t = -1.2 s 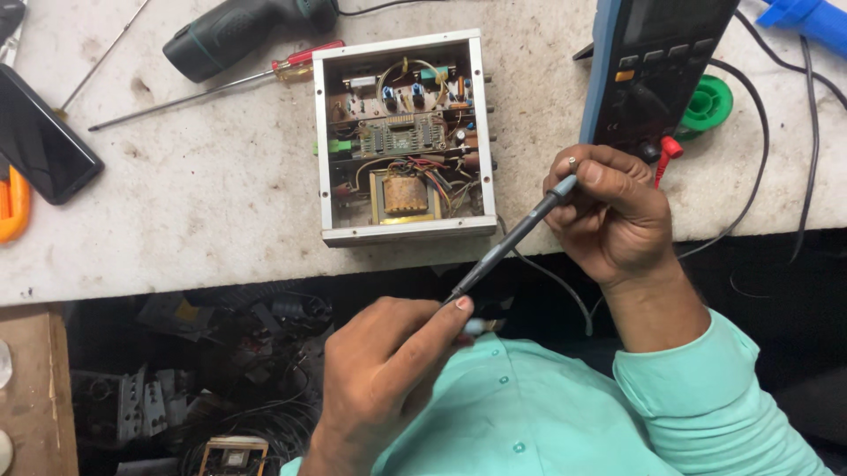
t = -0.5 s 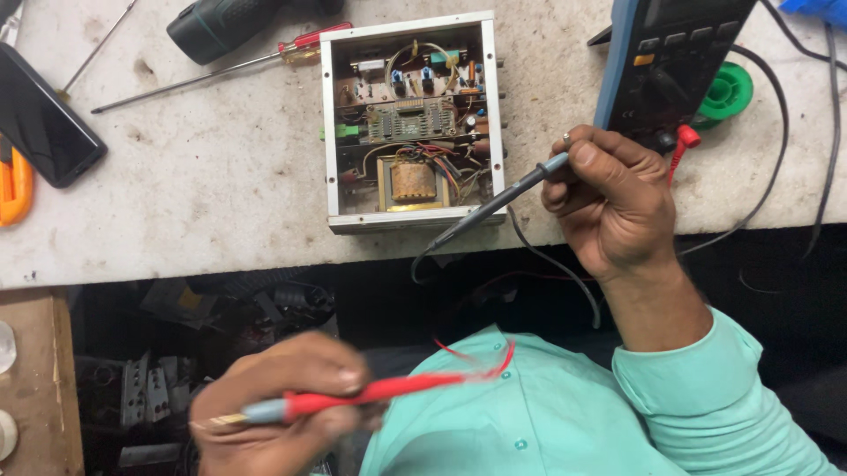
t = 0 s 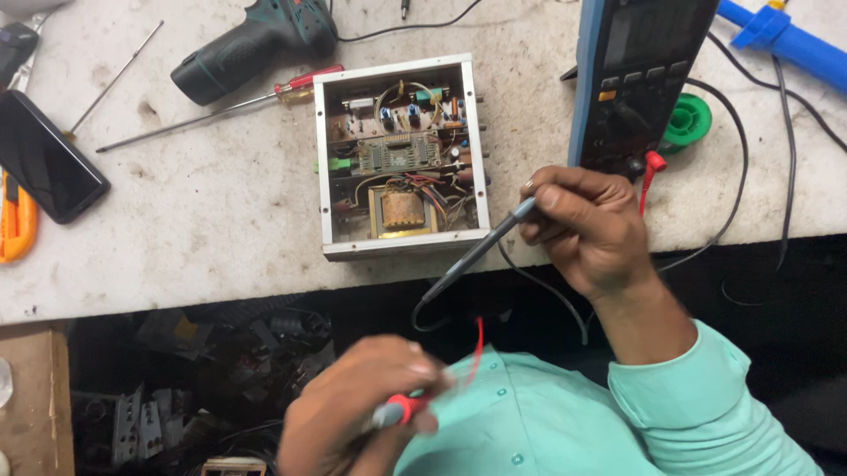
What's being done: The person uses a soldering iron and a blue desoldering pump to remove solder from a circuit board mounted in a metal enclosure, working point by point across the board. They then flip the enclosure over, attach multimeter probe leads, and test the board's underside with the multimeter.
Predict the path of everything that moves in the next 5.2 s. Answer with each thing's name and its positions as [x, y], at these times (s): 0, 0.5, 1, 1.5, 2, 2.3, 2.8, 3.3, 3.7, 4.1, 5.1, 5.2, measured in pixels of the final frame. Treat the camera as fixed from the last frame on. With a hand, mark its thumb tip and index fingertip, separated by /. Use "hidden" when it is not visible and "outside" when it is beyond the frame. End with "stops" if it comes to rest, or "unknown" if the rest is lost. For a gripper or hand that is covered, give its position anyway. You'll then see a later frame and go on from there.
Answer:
black multimeter probe: [482, 247] [459, 249] [463, 249] [464, 249] [463, 248] [462, 248] [463, 249] [464, 247] [463, 244] [485, 207] [495, 256] [499, 260]
red multimeter probe: [401, 409] [357, 214] [394, 177] [397, 178] [397, 177] [397, 177] [396, 178] [397, 177] [403, 233] [447, 227] [458, 279] [461, 283]
small electronic component: [529, 186] [504, 198] [501, 200] [500, 201] [499, 203] [498, 204] [498, 203] [500, 202] [503, 195] [526, 179] [521, 194] [525, 196]
left hand: [439, 409]/[421, 365] [402, 215]/[418, 185] [430, 181]/[449, 179] [438, 182]/[452, 183] [439, 182]/[454, 183] [441, 182]/[453, 182] [439, 182]/[453, 182] [440, 184]/[452, 183] [445, 214]/[455, 181] [483, 234]/[475, 202] [513, 266]/[520, 201] [518, 270]/[523, 202]
right hand: [551, 193]/[537, 183] [520, 207]/[509, 199] [518, 209]/[506, 199] [516, 211]/[505, 204] [517, 212]/[503, 204] [516, 213]/[502, 205] [515, 213]/[502, 205] [517, 212]/[503, 205] [526, 205]/[511, 196] [543, 192]/[528, 167] [546, 203]/[528, 188] [545, 206]/[531, 189]

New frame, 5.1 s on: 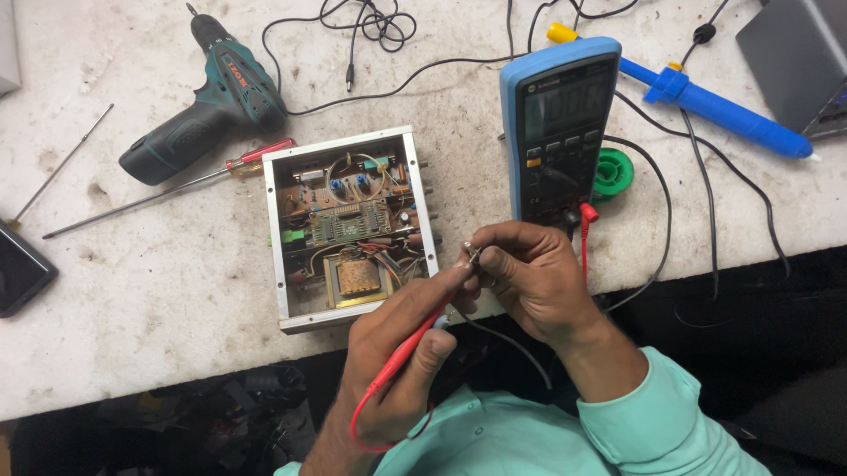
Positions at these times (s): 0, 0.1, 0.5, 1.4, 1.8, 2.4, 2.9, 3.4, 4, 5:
black multimeter probe: [442, 321] [448, 323] [326, 324] [355, 256] [364, 253] [368, 253] [366, 252] [367, 246] [374, 241] [503, 116]
red multimeter probe: [409, 348] [414, 350] [449, 345] [414, 330] [416, 329] [416, 328] [416, 329] [420, 322] [423, 311] [416, 320]
small electronic component: [470, 249] [474, 249] [487, 256] [451, 263] [451, 264] [452, 264] [451, 265] [454, 258] [455, 251] hidden
left hand: [458, 332]/[463, 264] [465, 333]/[467, 264] [355, 323]/[315, 282] [403, 268]/[415, 249] [416, 269]/[423, 249] [418, 269]/[429, 252] [418, 270]/[428, 254] [419, 265]/[431, 248] [423, 260]/[434, 246] [562, 130]/[521, 95]
right hand: [493, 255]/[476, 242] [493, 258]/[479, 243] [503, 258]/[487, 249] [467, 267]/[454, 259] [469, 269]/[457, 257] [469, 270]/[457, 257] [469, 269]/[456, 259] [469, 262]/[456, 252] [472, 254]/[457, 244] [457, 268]/[441, 259]

